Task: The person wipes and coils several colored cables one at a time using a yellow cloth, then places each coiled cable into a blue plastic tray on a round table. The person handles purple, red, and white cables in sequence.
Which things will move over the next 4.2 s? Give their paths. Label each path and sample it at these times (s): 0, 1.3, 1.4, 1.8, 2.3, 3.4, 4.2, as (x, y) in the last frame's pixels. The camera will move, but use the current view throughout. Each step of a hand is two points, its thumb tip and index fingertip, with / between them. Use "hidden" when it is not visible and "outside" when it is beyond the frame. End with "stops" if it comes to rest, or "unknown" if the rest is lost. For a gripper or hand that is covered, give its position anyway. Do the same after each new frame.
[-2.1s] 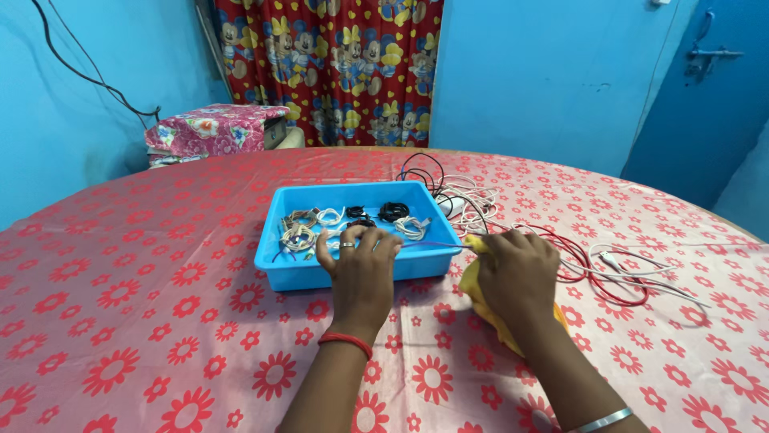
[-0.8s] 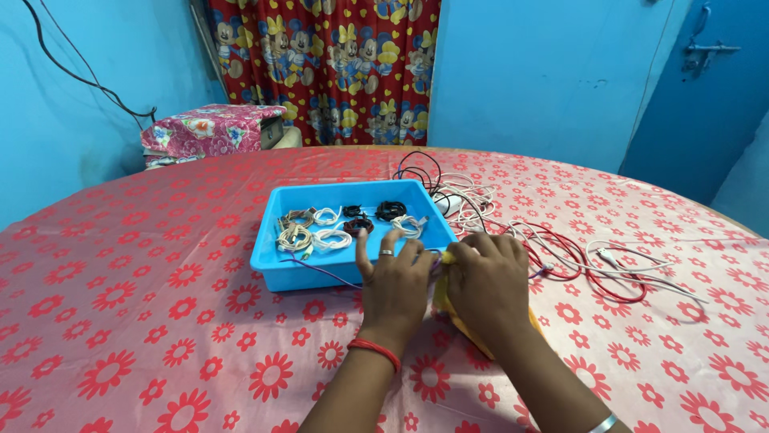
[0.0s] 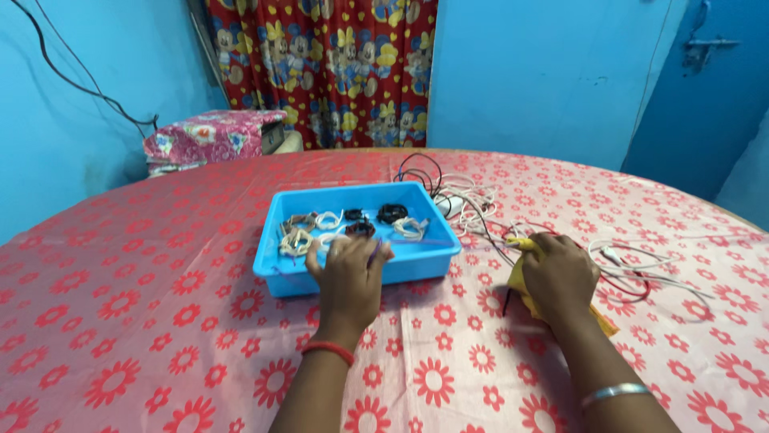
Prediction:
purple USB cable: (421, 243) (413, 262) (410, 258) (431, 282) (394, 273) (430, 303) (420, 329)
yellow cloth: (535, 286) (548, 292) (549, 291) (537, 290) (458, 305) (489, 285) (580, 309)
left hand: (385, 249)/(386, 260) (399, 266)/(395, 269) (388, 262)/(386, 263) (407, 289)/(405, 250) (441, 274)/(433, 275) (430, 270)/(435, 273) (412, 273)/(406, 258)
right hand: (527, 251)/(531, 236) (554, 248)/(564, 234) (562, 246)/(570, 234) (538, 243)/(549, 231) (452, 272)/(446, 252) (490, 263)/(494, 243) (446, 285)/(433, 272)

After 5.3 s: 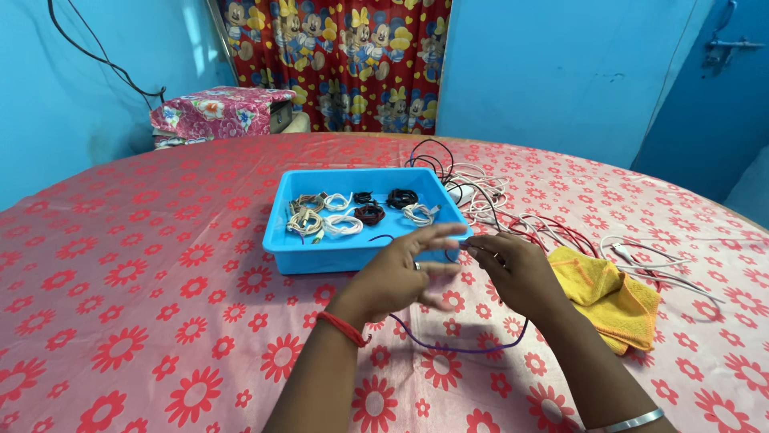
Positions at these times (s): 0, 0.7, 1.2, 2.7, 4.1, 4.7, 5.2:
purple USB cable: (445, 349) (431, 342) (422, 348) (422, 272) (438, 250) (412, 252) (423, 268)
left hand: (428, 282)/(460, 231) (428, 256)/(415, 255) (447, 233)/(454, 267) (411, 206)/(446, 202) (437, 228)/(464, 268) (415, 207)/(433, 194) (429, 222)/(430, 263)
right hand: (475, 256)/(469, 245) (486, 245)/(481, 234) (474, 244)/(467, 230) (435, 294)/(426, 291) (480, 220)/(472, 212) (439, 289)/(430, 280) (455, 236)/(443, 221)

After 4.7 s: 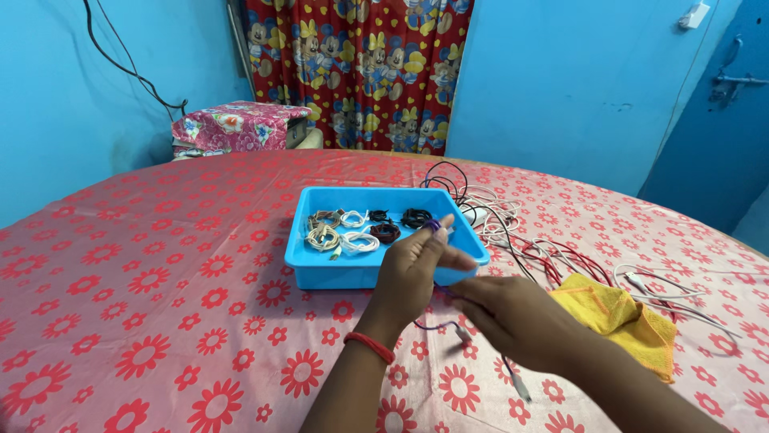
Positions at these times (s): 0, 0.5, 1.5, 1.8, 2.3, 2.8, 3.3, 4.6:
purple USB cable: (435, 271) (445, 287) (442, 290) (441, 296) (477, 297) (477, 299) (451, 271) (465, 296)
left hand: (441, 227)/(456, 215) (451, 242)/(451, 282) (446, 233)/(436, 284) (442, 239)/(432, 288) (475, 265)/(470, 281) (480, 274)/(468, 295) (446, 244)/(443, 262) (468, 261)/(448, 290)
right hand: (461, 308)/(451, 299) (478, 256)/(466, 241) (450, 294)/(452, 262) (447, 298)/(450, 267) (486, 254)/(475, 267) (498, 249)/(494, 254) (455, 289)/(449, 291) (494, 248)/(482, 266)

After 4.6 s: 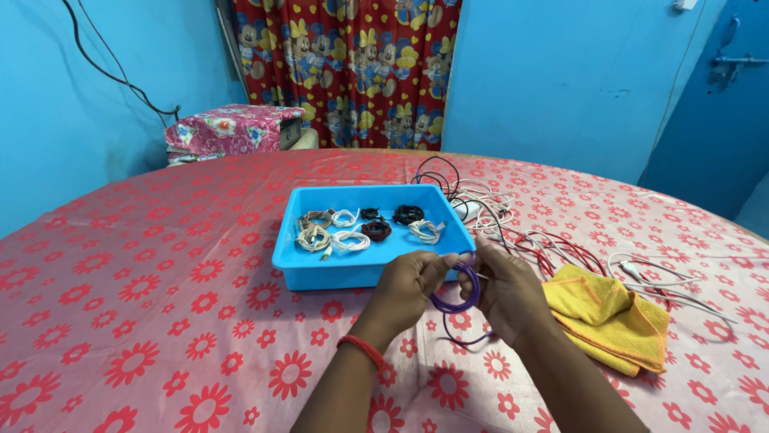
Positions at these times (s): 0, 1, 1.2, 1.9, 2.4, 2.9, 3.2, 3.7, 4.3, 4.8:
purple USB cable: (455, 290) (461, 291) (460, 294) (462, 291) (455, 303) (453, 303) (446, 302) (437, 295) (462, 289) (454, 278)
left hand: (456, 255)/(438, 284) (450, 262)/(456, 285) (450, 258)/(446, 288) (473, 278)/(447, 278) (436, 251)/(429, 268) (437, 262)/(433, 262) (440, 250)/(429, 245) (425, 239)/(432, 267) (474, 276)/(463, 269) (448, 247)/(439, 246)
right hand: (484, 240)/(472, 259) (470, 276)/(459, 261) (456, 290)/(453, 282) (474, 250)/(460, 272) (449, 289)/(443, 270) (451, 286)/(446, 267) (452, 292)/(444, 283) (439, 277)/(438, 270) (473, 248)/(480, 266) (459, 260)/(449, 272)

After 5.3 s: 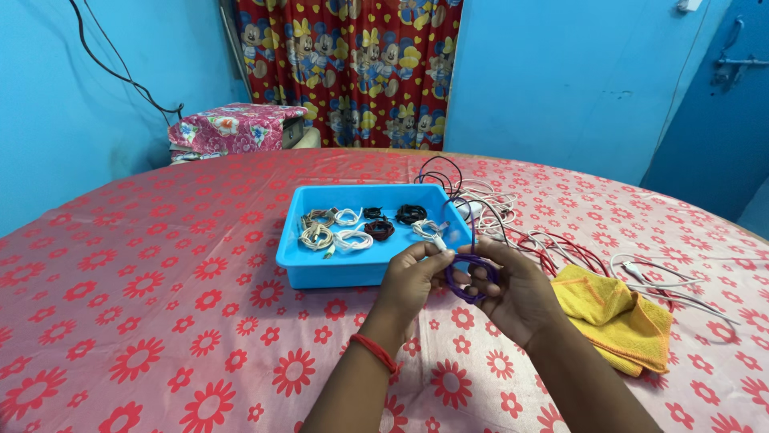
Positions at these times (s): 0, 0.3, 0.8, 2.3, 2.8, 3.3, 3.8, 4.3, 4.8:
purple USB cable: (471, 277) (470, 286) (478, 286) (474, 289) (465, 288) (454, 290) (483, 278) (465, 279) (474, 273)
left hand: (447, 253)/(450, 260) (457, 262)/(459, 264) (469, 286)/(463, 274) (456, 292)/(451, 289) (449, 274)/(433, 282) (421, 237)/(418, 260) (455, 263)/(463, 276) (465, 269)/(429, 255) (464, 278)/(462, 268)
right hand: (486, 248)/(469, 255) (474, 267)/(478, 271) (474, 275)/(467, 262) (472, 264)/(465, 266) (466, 262)/(459, 262) (462, 265)/(451, 264) (486, 250)/(483, 245) (470, 256)/(467, 255) (485, 245)/(477, 248)

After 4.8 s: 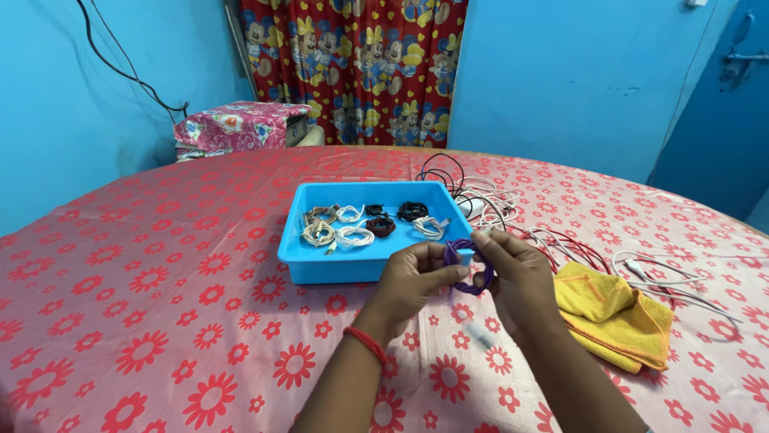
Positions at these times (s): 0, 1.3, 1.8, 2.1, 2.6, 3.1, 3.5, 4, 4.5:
purple USB cable: (469, 267) (460, 267) (460, 274) (455, 280) (468, 266) (455, 268) (459, 267) stops
left hand: (458, 272)/(457, 263) (446, 260)/(456, 260) (442, 269)/(442, 272) (443, 272)/(444, 278) (446, 264)/(460, 259) (448, 267)/(442, 261) (446, 268)/(444, 267) (442, 255)/(431, 287) (453, 261)/(454, 264)

